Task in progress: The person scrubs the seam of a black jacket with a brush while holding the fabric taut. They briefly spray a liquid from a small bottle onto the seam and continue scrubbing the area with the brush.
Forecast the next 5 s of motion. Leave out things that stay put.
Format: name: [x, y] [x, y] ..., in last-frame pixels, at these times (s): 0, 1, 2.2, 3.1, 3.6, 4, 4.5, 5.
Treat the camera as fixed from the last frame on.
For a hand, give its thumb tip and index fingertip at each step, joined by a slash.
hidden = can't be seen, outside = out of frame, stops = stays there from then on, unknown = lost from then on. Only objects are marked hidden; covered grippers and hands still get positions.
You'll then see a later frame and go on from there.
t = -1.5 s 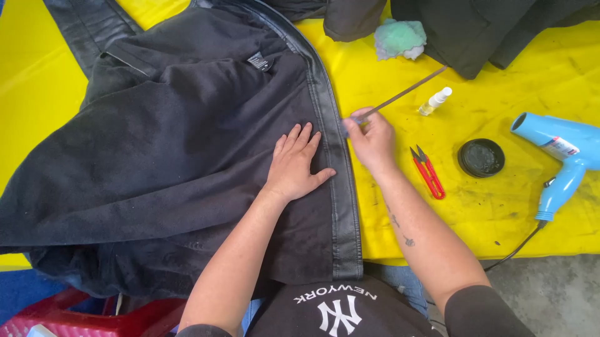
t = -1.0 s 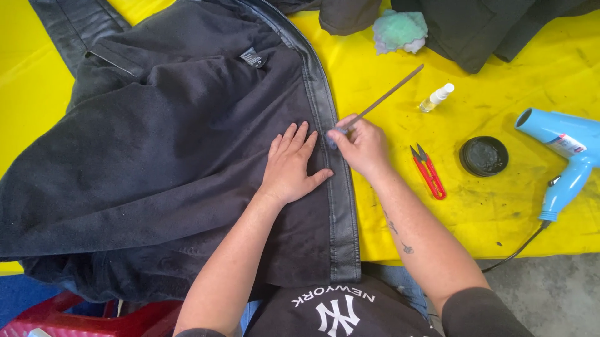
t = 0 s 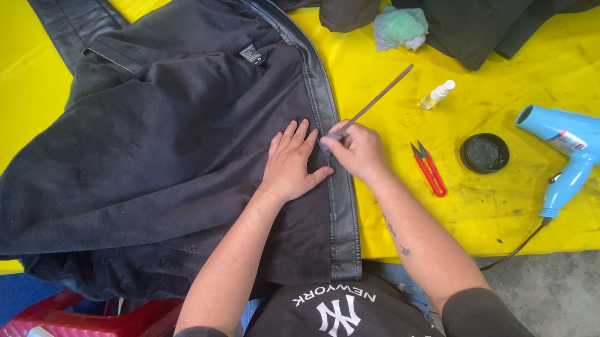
thin stick brush with gray cloth tip: [366, 108] [361, 113] [382, 99] [356, 111] [365, 95] [396, 85] [367, 88] [368, 88]
left hand: [333, 173]/[315, 133] [333, 173]/[315, 133] [329, 168]/[315, 136] [319, 174]/[317, 177] [328, 158]/[312, 116] [329, 157]/[312, 115] [328, 157]/[315, 118] [329, 156]/[316, 120]
right hand: [325, 137]/[329, 131] [322, 149]/[325, 141] [335, 124]/[342, 116] [323, 151]/[326, 141] [320, 129]/[329, 122] [340, 108]/[347, 103] [327, 121]/[332, 115] [328, 122]/[334, 117]

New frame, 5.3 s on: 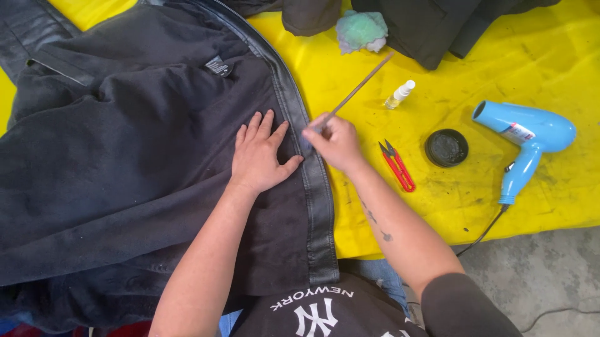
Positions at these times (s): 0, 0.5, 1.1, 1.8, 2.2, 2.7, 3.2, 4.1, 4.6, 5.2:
thin stick brush with gray cloth tip: [349, 96] [343, 112] [348, 117] [337, 125] [351, 118] [350, 113] [345, 108] [332, 132] [366, 144] [366, 144]
right hand: [304, 133]/[307, 129] [304, 137]/[308, 132] [312, 148]/[315, 142] [310, 165]/[310, 162] [312, 140]/[314, 134] [311, 133]/[314, 126] [307, 130]/[308, 123] [303, 168]/[306, 168] [361, 154]/[364, 169] [392, 102]/[405, 87]

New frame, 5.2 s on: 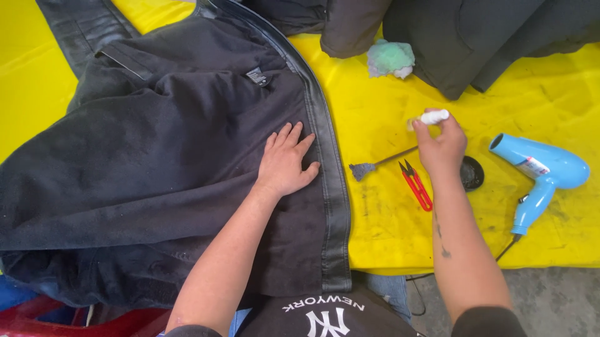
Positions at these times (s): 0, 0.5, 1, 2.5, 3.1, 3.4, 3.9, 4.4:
small clear spray bottle with white top: [428, 119] [385, 180] [376, 180] [348, 119] [336, 111] [353, 149] [364, 217] [376, 211]
right hand: [415, 125]/[428, 112] [391, 183]/[378, 148] [367, 185]/[367, 157] [344, 121]/[342, 102] [333, 115]/[329, 95] [346, 152]/[341, 133] [357, 216]/[349, 202] [364, 215]/[371, 194]

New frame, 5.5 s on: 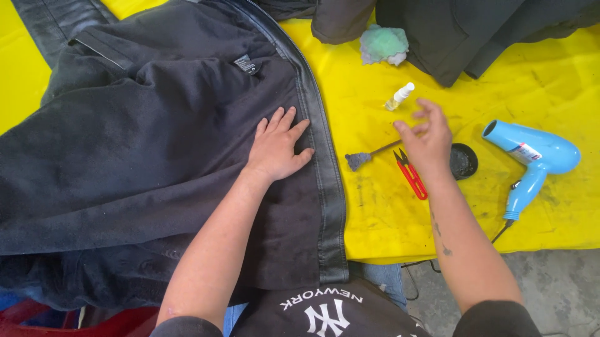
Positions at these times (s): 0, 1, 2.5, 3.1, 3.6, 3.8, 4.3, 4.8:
thin stick brush with gray cloth tip: [385, 148] [370, 149] [359, 185] [363, 173] [386, 187] [400, 180] [363, 194] [364, 180]
left hand: [313, 152]/[307, 123] [335, 224]/[322, 168] [331, 222]/[314, 160] stops
right hand: [397, 123]/[420, 102] [337, 200]/[356, 159] [322, 204]/[325, 191] [328, 189]/[333, 179] [344, 194]/[349, 186] [343, 191]/[345, 184] [327, 207]/[329, 197] [323, 193]/[326, 184]

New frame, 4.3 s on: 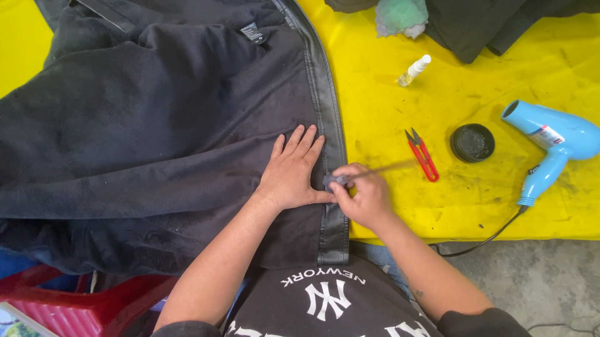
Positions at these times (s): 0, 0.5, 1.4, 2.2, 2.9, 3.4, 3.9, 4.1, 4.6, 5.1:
thin stick brush with gray cloth tip: [369, 172] [372, 156] [383, 129] [387, 110] [372, 119] [379, 112] [392, 108] [373, 124] [375, 107] [387, 98]
left hand: [339, 202]/[321, 140] [338, 203]/[320, 140] [342, 190]/[321, 141] [328, 175]/[320, 139] [329, 176]/[319, 139] [320, 162]/[319, 142] stops
right hand: [332, 186]/[334, 176] [329, 172]/[332, 163] [334, 155]/[336, 146] [346, 124]/[348, 116] [332, 143]/[335, 132] [336, 137]/[342, 128] [347, 126]/[350, 119] [326, 145]/[330, 138] [333, 133]/[342, 119] [340, 120]/[348, 111]

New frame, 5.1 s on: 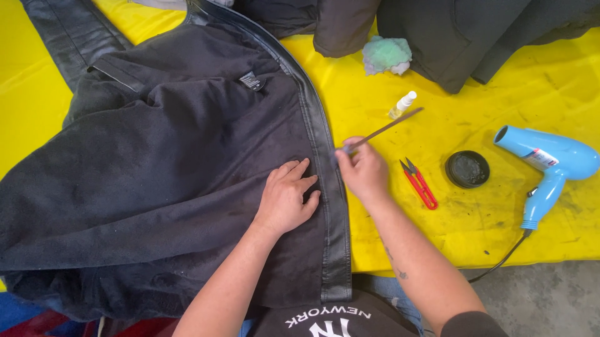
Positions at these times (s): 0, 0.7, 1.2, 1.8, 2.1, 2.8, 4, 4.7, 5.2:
thin stick brush with gray cloth tip: [379, 132] [360, 141] [373, 126] [373, 131] [366, 128] [364, 143] [398, 144] [366, 160] [371, 153]
right hand: [335, 154]/[343, 145] [323, 167]/[327, 157] [335, 147]/[338, 139] [323, 158]/[326, 151] [336, 140]/[337, 132] [327, 174]/[327, 164] [348, 168]/[350, 160] [332, 184]/[331, 177] [333, 177]/[338, 167]

